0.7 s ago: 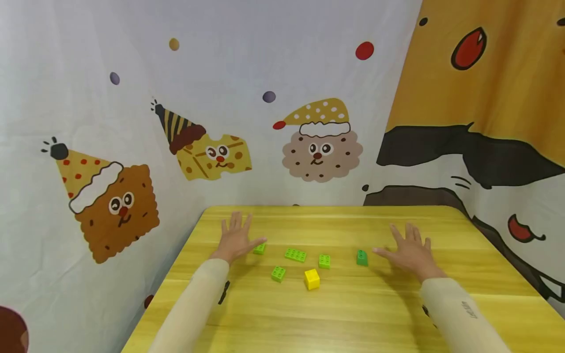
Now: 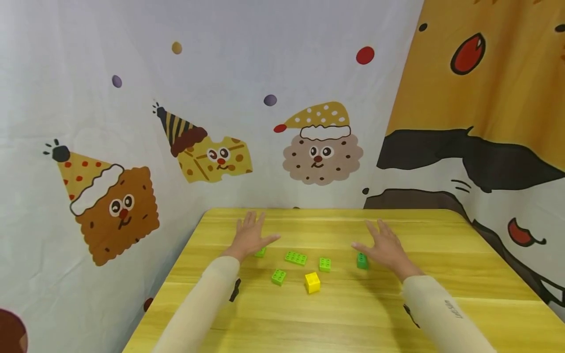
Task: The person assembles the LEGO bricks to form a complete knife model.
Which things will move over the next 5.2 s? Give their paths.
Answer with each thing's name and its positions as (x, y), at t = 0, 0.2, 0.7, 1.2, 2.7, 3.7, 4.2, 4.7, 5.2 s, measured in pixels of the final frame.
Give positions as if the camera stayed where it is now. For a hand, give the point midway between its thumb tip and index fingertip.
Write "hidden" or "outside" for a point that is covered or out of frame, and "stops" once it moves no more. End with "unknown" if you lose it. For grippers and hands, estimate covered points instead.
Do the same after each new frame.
left hand: (273, 224) (277, 224) (285, 225) (289, 229) (293, 248) (293, 253) (294, 256) (294, 261) (295, 261)
right hand: (362, 233) (355, 232) (338, 236) (331, 247) (316, 279) (315, 282) (317, 281) stops

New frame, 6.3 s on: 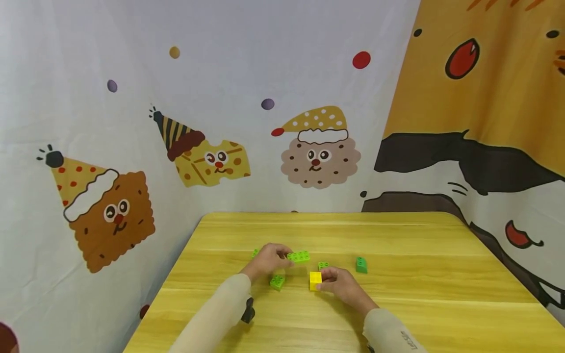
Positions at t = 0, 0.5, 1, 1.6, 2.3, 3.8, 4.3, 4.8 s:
long lime green brick: (298, 257) (307, 264) (311, 271) (315, 274) stops
left hand: (296, 261) (304, 266) (308, 274) (313, 278) stops

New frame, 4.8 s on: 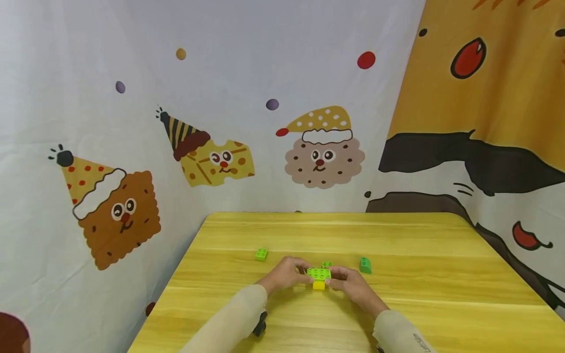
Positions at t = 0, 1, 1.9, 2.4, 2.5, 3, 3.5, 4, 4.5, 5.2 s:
left hand: (317, 278) (316, 277) (286, 248) (269, 243) (267, 243) (258, 248) (260, 252) (262, 254) stops

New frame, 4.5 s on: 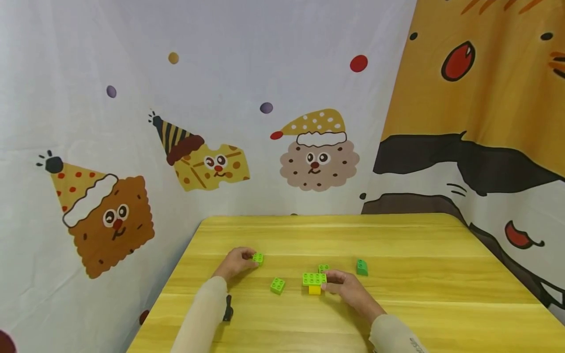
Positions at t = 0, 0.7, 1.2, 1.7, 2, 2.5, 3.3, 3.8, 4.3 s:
small lime green square brick: (258, 259) (259, 257) (267, 253) (277, 252) (283, 252) (291, 254) (307, 264) (311, 270) (314, 273)
left hand: (258, 260) (260, 259) (267, 256) (278, 255) (284, 255) (293, 257) (307, 267) (312, 273) (316, 277)

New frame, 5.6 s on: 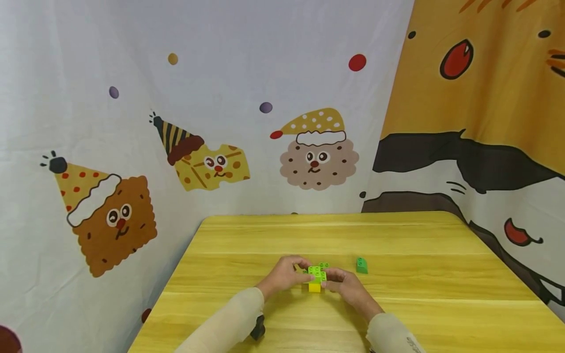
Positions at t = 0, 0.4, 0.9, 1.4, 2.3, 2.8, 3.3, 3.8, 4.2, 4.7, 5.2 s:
small lime green square brick: (278, 284) (278, 284) (278, 284) (278, 284) (278, 284) (278, 284) (279, 283) (279, 282) (279, 281) (280, 275) (283, 271)
left hand: (317, 275) (317, 275) (317, 275) (317, 275) (287, 263) (279, 276) (279, 282) (278, 284) (279, 283) (280, 278) (283, 273)

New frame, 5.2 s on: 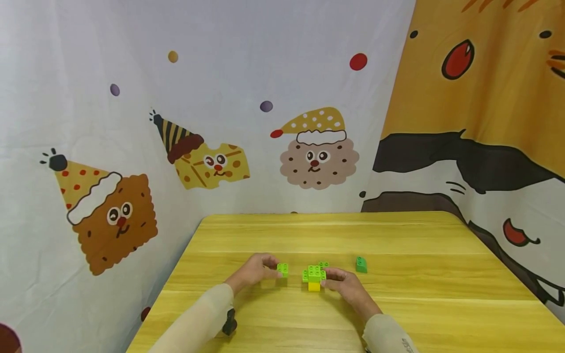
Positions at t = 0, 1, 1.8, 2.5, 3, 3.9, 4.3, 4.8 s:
small lime green square brick: (282, 270) (291, 259) (303, 256) (312, 260) (313, 263) stops
left hand: (283, 272) (291, 261) (303, 257) (312, 261) (313, 266) (316, 268) stops

